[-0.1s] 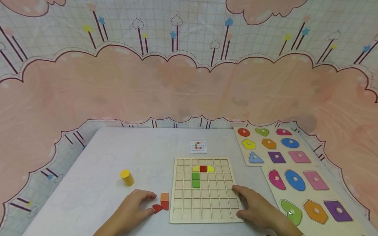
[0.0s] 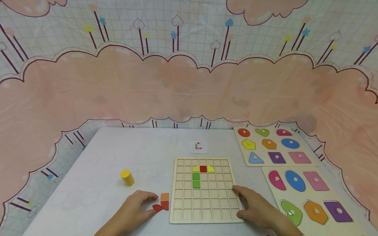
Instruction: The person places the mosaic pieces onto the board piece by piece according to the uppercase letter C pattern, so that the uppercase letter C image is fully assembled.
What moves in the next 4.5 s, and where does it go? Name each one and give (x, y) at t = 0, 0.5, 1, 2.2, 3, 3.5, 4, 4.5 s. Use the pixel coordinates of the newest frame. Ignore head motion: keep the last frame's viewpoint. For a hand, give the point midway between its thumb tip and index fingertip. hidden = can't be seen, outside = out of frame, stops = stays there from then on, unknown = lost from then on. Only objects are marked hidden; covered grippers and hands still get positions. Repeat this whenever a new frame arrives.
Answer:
red quarter-circle tile: (158, 208) (160, 204) (158, 196) (161, 195) (160, 196) (160, 195) (159, 194) (169, 192)
left hand: (153, 204) (155, 201) (154, 195) (158, 196) (157, 195) (159, 195) (158, 193) (169, 191)

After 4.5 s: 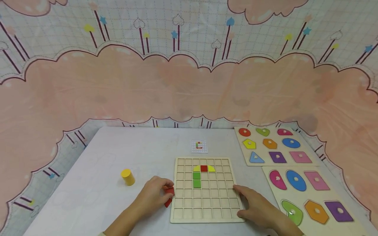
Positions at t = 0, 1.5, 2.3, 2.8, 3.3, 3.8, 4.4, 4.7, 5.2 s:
red quarter-circle tile: (169, 191) (198, 192) stops
left hand: (169, 190) (196, 191) (196, 190) (195, 188) (180, 182) (167, 181) (165, 185) (163, 185) (162, 185)

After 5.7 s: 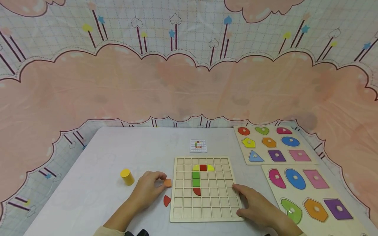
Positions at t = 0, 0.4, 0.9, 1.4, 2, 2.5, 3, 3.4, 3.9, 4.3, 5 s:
orange square tile: (168, 183) (179, 182) (195, 187) (201, 191) (204, 191) stops
left hand: (163, 182) (174, 181) (190, 185) (197, 189) (199, 190) (200, 191) (200, 190) (201, 190) (186, 188) (173, 190) (162, 198)

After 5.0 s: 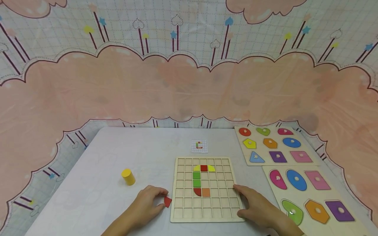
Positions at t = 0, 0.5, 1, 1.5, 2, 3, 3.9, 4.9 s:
red quarter-circle tile: (168, 202) (168, 200) (167, 199) (167, 197) (177, 192) (206, 191) (213, 192) (214, 191)
left hand: (163, 198) (167, 199) (168, 198) (166, 196) (175, 191) (204, 190) (210, 192) (210, 192)

